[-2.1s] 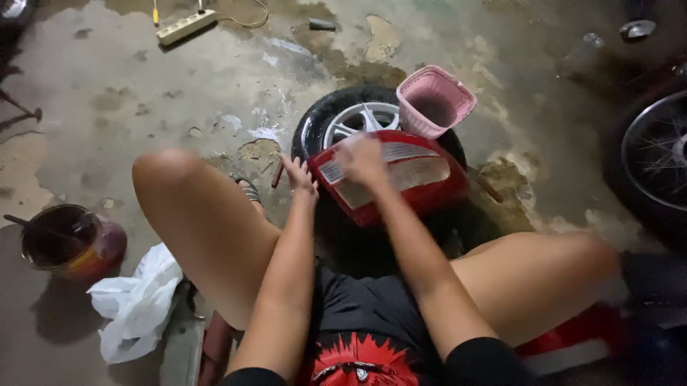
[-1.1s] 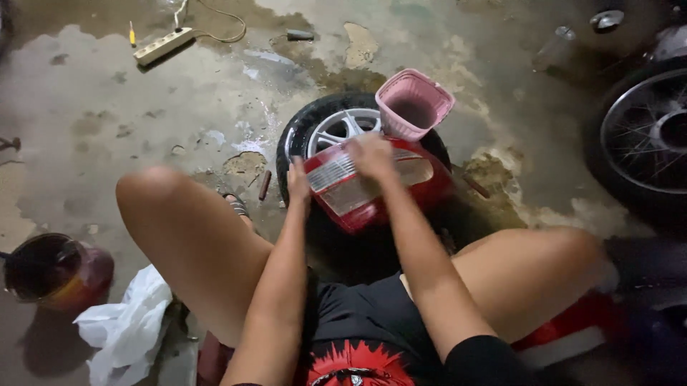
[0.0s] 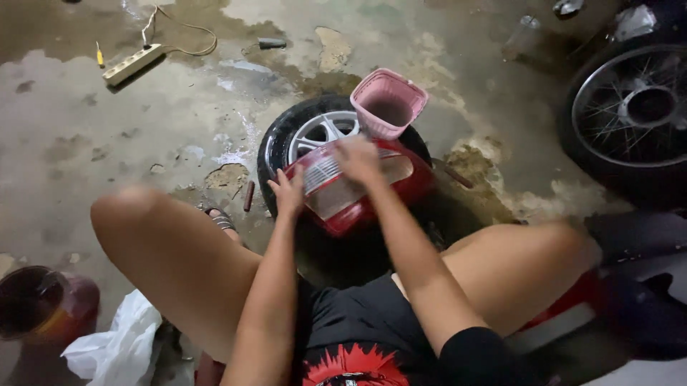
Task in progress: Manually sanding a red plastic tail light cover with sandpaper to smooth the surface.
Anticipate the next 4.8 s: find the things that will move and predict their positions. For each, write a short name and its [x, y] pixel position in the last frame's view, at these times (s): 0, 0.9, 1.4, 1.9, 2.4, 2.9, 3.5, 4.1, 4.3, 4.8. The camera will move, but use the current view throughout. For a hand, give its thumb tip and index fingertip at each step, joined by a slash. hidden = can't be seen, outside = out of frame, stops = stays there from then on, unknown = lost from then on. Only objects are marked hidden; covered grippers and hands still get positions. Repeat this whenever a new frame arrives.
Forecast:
small piece of sandpaper: [351, 146] [302, 173] [298, 172] [295, 172] [307, 173] [321, 174] [340, 156] [401, 143] [307, 163] [396, 141]
left hand: [298, 174]/[284, 162] [275, 176]/[263, 176] [300, 161]/[286, 164] [256, 174]/[270, 172] [321, 170]/[293, 161] [274, 165]/[288, 165] [259, 163]/[274, 163] [248, 161]/[271, 161] stops
right hand: [335, 153]/[339, 149] [286, 198]/[293, 176] [435, 150]/[439, 159] [286, 196]/[285, 183] [419, 148]/[421, 152] [307, 205]/[305, 185] [322, 180]/[330, 156] [372, 146]/[385, 138] [296, 185]/[295, 167] [368, 145]/[376, 131]

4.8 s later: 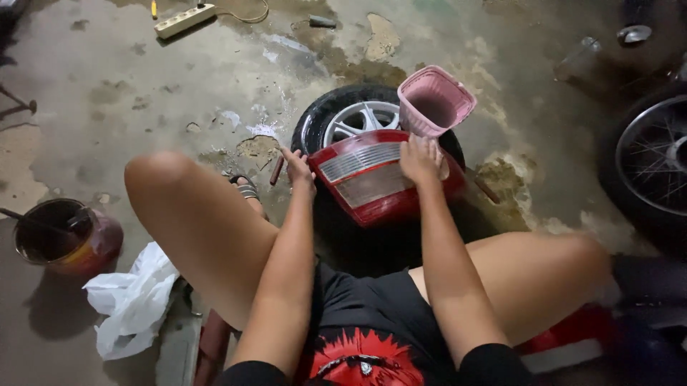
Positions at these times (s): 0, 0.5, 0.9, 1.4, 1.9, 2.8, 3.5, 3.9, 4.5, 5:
small piece of sandpaper: [427, 146] [345, 156] [386, 146] [407, 146] [322, 169] [343, 175] [346, 177] [422, 167] [346, 184] [445, 167]
left hand: [279, 143]/[298, 148] [292, 140]/[296, 147] [288, 137]/[302, 151] [289, 139]/[299, 149] [293, 136]/[299, 149] [318, 149]/[318, 144] [323, 134]/[323, 156] [326, 145]/[323, 150] [332, 143]/[325, 151] [324, 147]/[324, 147]
right hand: [398, 145]/[408, 133] [331, 179]/[335, 158] [351, 163]/[369, 138] [374, 157]/[390, 134] [309, 214]/[308, 177] [333, 213]/[336, 186] [327, 215]/[338, 179] [392, 174]/[403, 162] [331, 228]/[335, 195] [430, 173]/[430, 161]

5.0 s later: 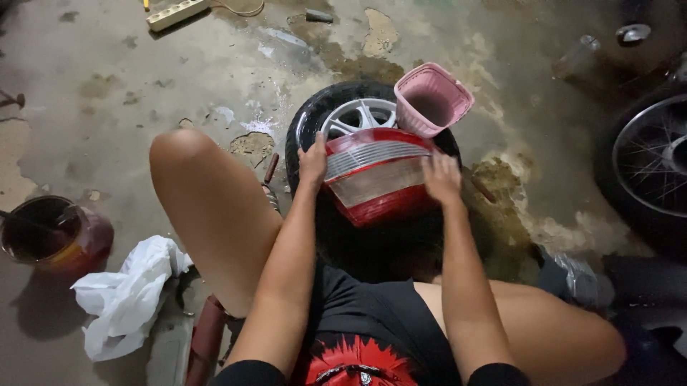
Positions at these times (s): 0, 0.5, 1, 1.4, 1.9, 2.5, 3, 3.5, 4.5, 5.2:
small piece of sandpaper: [440, 159] [419, 153] [350, 157] [351, 151] [352, 144] [447, 162] [348, 133] [328, 142] [429, 162] [420, 178]
left hand: [319, 138]/[320, 138] [312, 138]/[316, 139] [299, 131]/[308, 146] [321, 139]/[310, 143] [312, 138]/[308, 142] [319, 137]/[309, 143] [283, 130]/[294, 138] [303, 134]/[308, 145] [340, 154]/[318, 140] [343, 153]/[322, 139]
right hand: [426, 165]/[425, 153] [383, 163]/[401, 143] [328, 189]/[337, 161] [457, 168]/[456, 173] [330, 171]/[339, 144] [426, 148]/[438, 148] [317, 159]/[333, 133] [307, 170]/[312, 149] [405, 177]/[419, 150] [381, 204]/[403, 177]

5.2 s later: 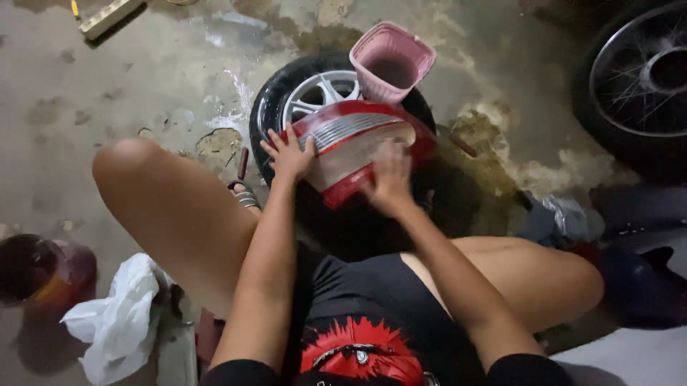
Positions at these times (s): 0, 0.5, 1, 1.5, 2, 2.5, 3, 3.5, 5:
small piece of sandpaper: [392, 151] [367, 170] [356, 177] [334, 190] [319, 199] [339, 185] [411, 147] [426, 130] [420, 137]
right hand: [358, 184]/[375, 153] [357, 195]/[352, 181] [346, 200]/[344, 189] [328, 226]/[324, 202] [314, 243]/[310, 215] [334, 223]/[328, 192] [378, 167]/[399, 141] [407, 144]/[425, 124] [410, 139]/[414, 127]

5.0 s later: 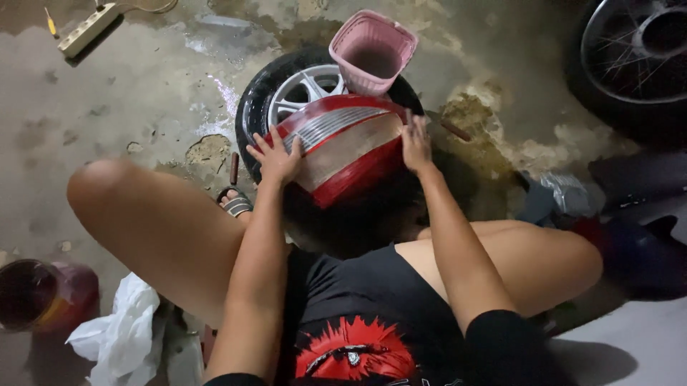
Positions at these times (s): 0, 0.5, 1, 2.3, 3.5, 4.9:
small piece of sandpaper: [413, 123] [323, 171] [398, 130] [343, 168] [306, 196] [322, 181]
right hand: [403, 126]/[407, 113] [316, 226]/[315, 174] [364, 155]/[386, 121] [346, 172]/[353, 182] [309, 213]/[309, 208] [323, 192]/[325, 193]

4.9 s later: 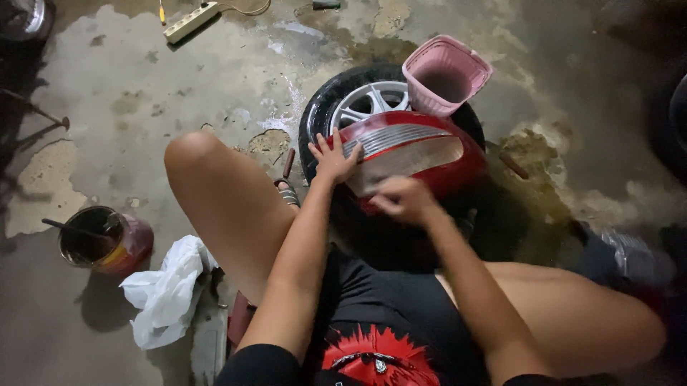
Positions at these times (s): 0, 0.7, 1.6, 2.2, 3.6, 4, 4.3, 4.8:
small piece of sandpaper: [376, 191] [385, 185] [388, 190] [400, 181] [438, 156] [368, 178] [432, 150] [445, 145]
right hand: [374, 201]/[376, 202] [382, 199]/[382, 192] [386, 207]/[386, 203] [394, 196]/[394, 189] [427, 172]/[432, 158] [353, 225]/[356, 186] [397, 179]/[415, 146] [401, 174]/[433, 136]

